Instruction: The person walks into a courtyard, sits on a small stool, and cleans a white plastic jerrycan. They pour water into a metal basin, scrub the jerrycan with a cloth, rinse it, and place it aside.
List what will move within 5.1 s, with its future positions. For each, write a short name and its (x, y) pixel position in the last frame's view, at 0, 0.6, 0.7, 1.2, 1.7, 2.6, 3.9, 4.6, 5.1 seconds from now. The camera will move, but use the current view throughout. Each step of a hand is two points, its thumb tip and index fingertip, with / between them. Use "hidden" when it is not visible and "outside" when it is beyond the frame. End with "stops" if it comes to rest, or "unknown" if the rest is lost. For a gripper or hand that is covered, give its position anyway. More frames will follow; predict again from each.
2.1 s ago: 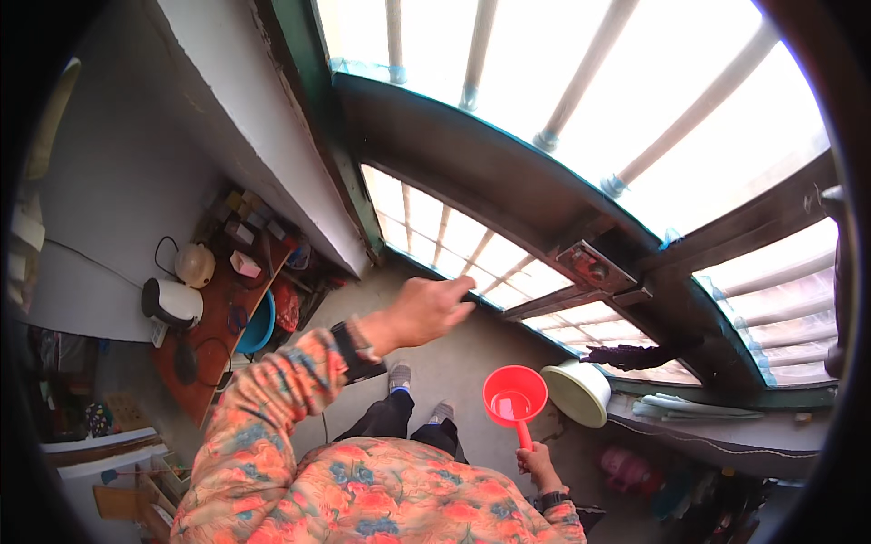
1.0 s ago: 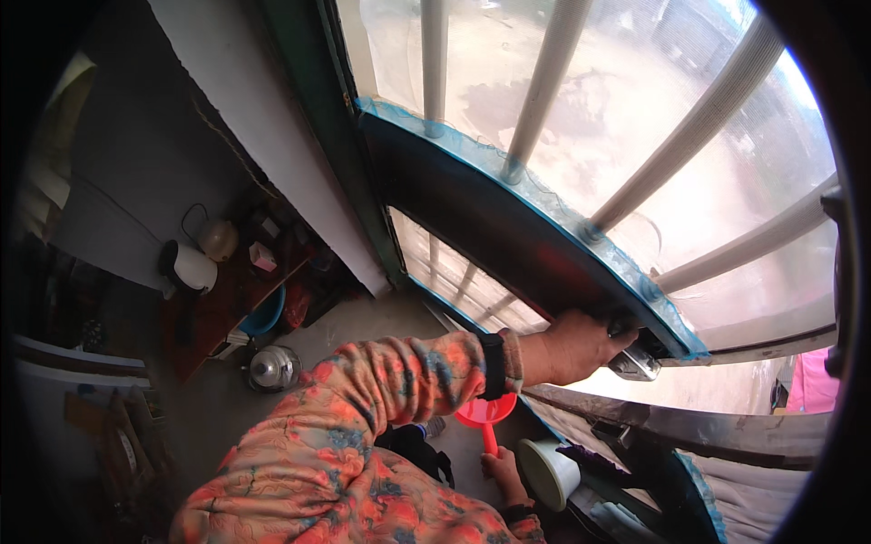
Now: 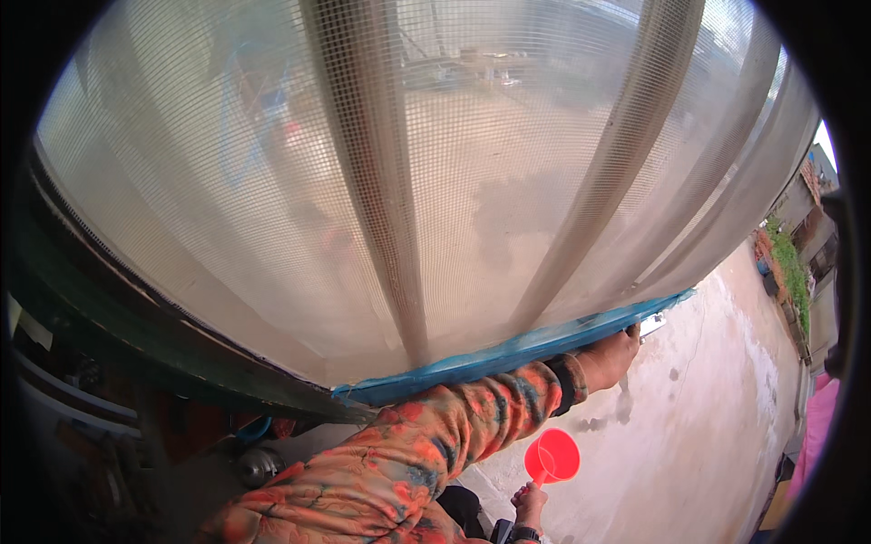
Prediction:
metal door with bars and mesh: (456, 258) (404, 238) (392, 233) (391, 202) (418, 226) outside outside outside outside
red plastic water ladle: (551, 458) (574, 447) (574, 436) (583, 362) (570, 322) (604, 332) (688, 362) hidden hidden
left hand: (623, 349)/(632, 313) (547, 272)/(539, 232) (532, 264)/(523, 244) (491, 238)/(488, 200) (536, 274)/(524, 256) outside (579, 528)/(574, 532) (578, 434)/(570, 440) (657, 264)/(652, 265)
right hand: (528, 482)/(527, 485) (570, 465)/(572, 468) (576, 455)/(579, 459) (599, 390)/(602, 393) (605, 334)/(608, 332) (630, 338)/(630, 334) (701, 362)/(700, 360) (700, 333)/(698, 331) (711, 315)/(709, 314)

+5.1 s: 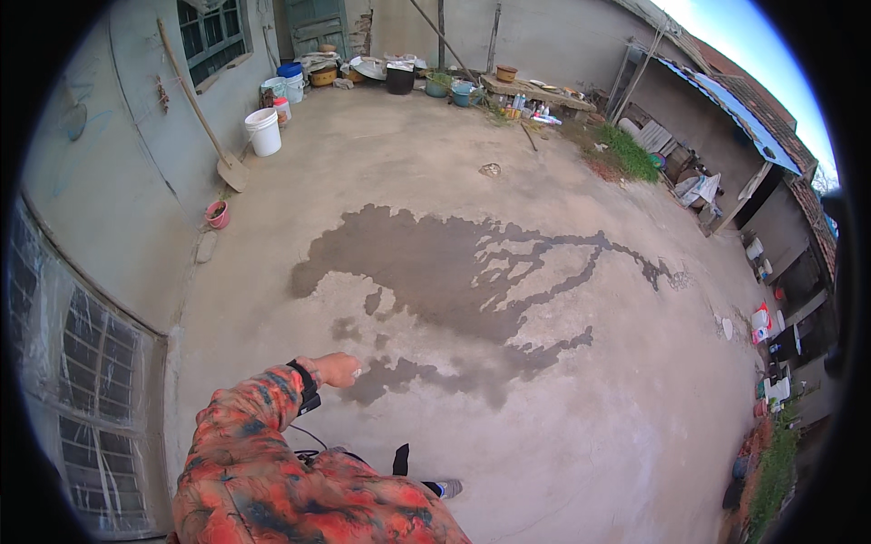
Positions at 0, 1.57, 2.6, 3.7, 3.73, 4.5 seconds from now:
red plastic water ladle: hidden (691, 456) (738, 407) (759, 388) (761, 387) hidden
left hand: (349, 379)/(351, 376) (556, 407)/(544, 411) (666, 356)/(661, 356) (726, 339)/(724, 342) (724, 339)/(722, 342) (747, 322)/(745, 323)
right hand: (487, 522)/(496, 517) (680, 488)/(680, 486) (735, 436)/(734, 439) (757, 414)/(756, 416) (758, 411)/(757, 413) (761, 398)/(760, 401)

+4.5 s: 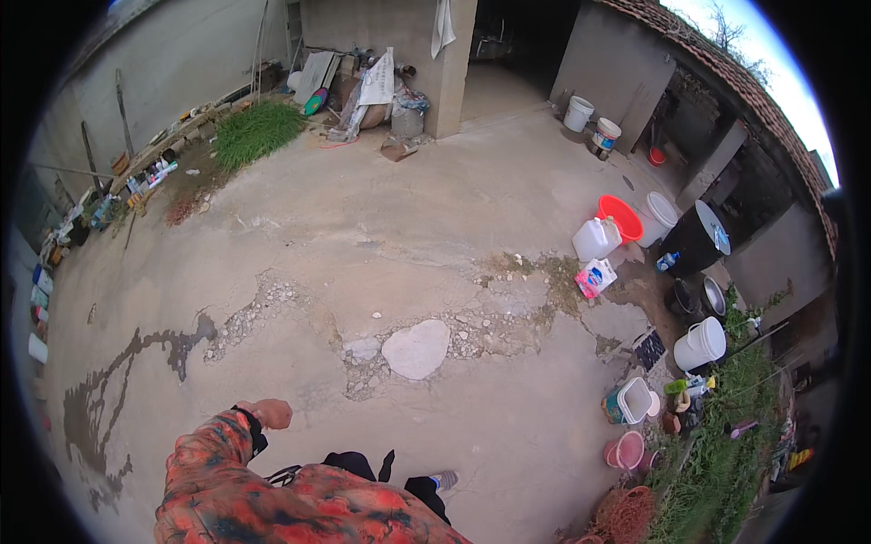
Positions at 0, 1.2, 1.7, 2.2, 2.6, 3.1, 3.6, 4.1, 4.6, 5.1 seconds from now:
red plastic water ladle: hidden (618, 401) (662, 318) (705, 325) (717, 323) (709, 328) (708, 319) (708, 319) (708, 319) hidden
left hand: (283, 423)/(283, 424) (480, 335)/(474, 343) (532, 321)/(527, 328) (569, 273)/(565, 278) (621, 268)/(620, 273) (636, 275)/(636, 279) (629, 286)/(630, 290) (652, 288)/(646, 294) (683, 304)/(682, 304) (643, 289)/(642, 290)
right hand: outside (626, 440)/(631, 441) (672, 352)/(677, 355) (706, 347)/(710, 354) (719, 342)/(718, 346) (718, 341)/(719, 347) (684, 318)/(683, 319) (685, 298)/(686, 300) (702, 308)/(699, 312) (651, 324)/(647, 325)

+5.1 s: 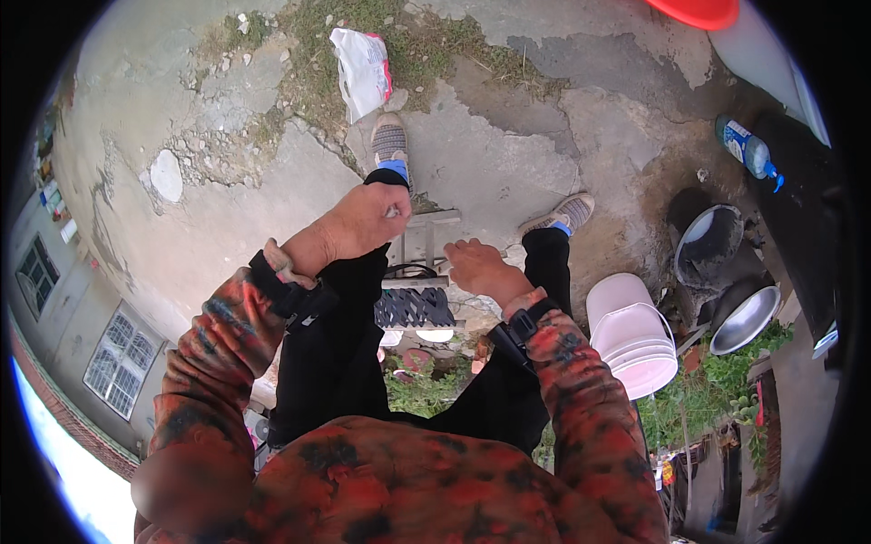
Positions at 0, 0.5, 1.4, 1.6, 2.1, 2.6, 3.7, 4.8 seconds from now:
small folding stool with woven seat: (415, 302) (428, 306) (428, 311) (424, 309) (431, 305) (444, 290) hidden hidden
square white bucket with teal label: (394, 297) (394, 297) (394, 297) (394, 297) (394, 297) (394, 297) (394, 297) (297, 234)
small whitish cloth wad: (392, 212) (414, 173) (420, 169) (421, 166) hidden hidden hidden hidden
left hand: (402, 221)/(401, 218) (427, 178)/(425, 182) (428, 173)/(425, 173) (427, 171)/(425, 171) (434, 163)/(433, 159) (426, 166)/(427, 154) (326, 333)/(324, 320) (256, 265)/(257, 261)
right hand: (455, 270)/(453, 258) (437, 307)/(444, 294) (438, 316)/(452, 303) (441, 305)/(449, 285) (435, 305)/(447, 291) (440, 304)/(449, 289) (482, 207)/(481, 190) (504, 224)/(509, 212)

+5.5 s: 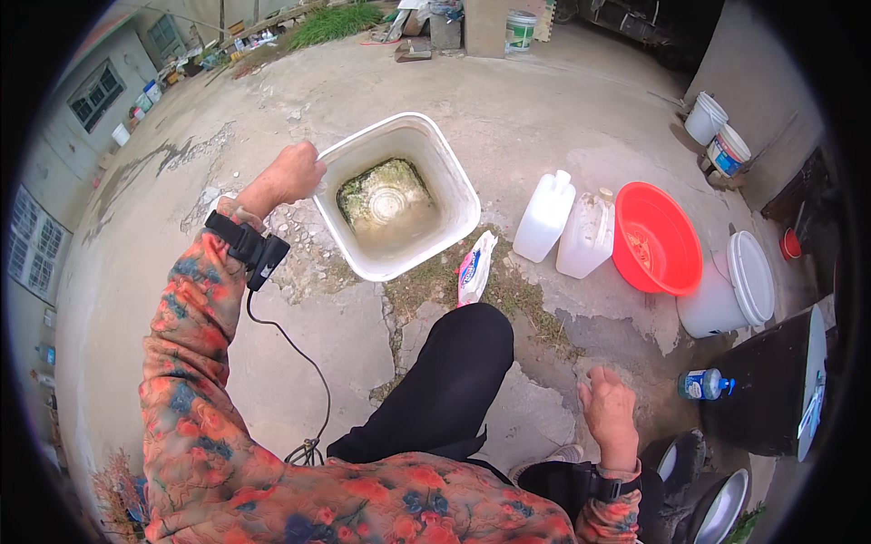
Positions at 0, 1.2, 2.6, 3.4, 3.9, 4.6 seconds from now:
square white bucket with teal label: (395, 196) (624, 354) (615, 383) (612, 368) stops
left hand: (319, 166)/(306, 172) (597, 309)/(578, 315) (596, 327)/(583, 323) stops
right hand: (582, 389)/(593, 382) (636, 403)/(640, 395) (638, 421)/(630, 426) (590, 411)/(597, 407) (619, 416)/(626, 406) (610, 414)/(609, 418)

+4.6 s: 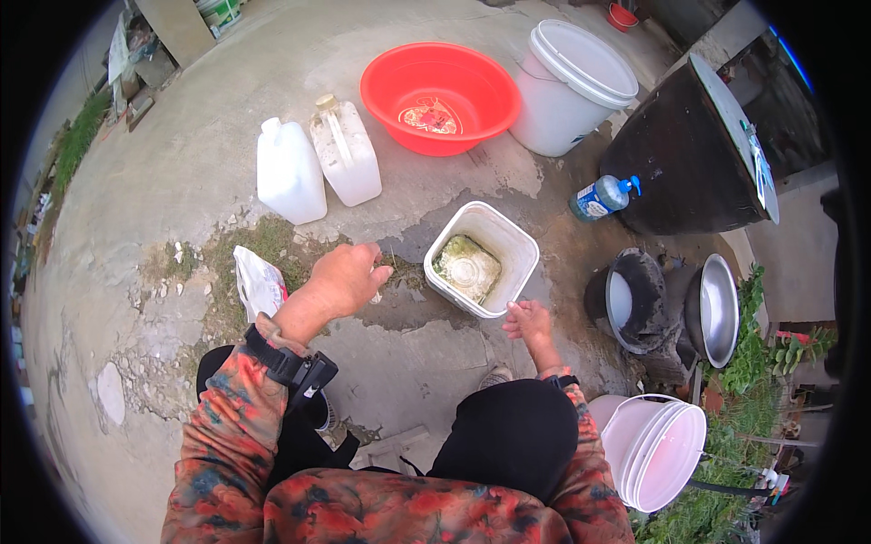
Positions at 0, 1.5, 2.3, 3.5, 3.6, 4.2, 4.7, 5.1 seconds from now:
square white bucket with teal label: (480, 260) (577, 310) (609, 333) (552, 507) (553, 508) hidden hidden hidden
small whitish cloth wad: (376, 295) (376, 313) (377, 314) (384, 320) (384, 321) hidden hidden hidden
left hand: (386, 272)/(372, 263) (394, 297)/(381, 289) (397, 304)/(385, 293) (403, 308)/(388, 295) (401, 308)/(387, 295) (408, 293)/(392, 285) (355, 312)/(354, 290) (361, 308)/(350, 298)
right hand: (510, 306)/(516, 306) (580, 365)/(576, 362) (625, 381)/(615, 379) (565, 498)/(563, 493) (564, 498)/(562, 492) (552, 291)/(542, 279) (364, 176)/(356, 144) (358, 178)/(353, 156)

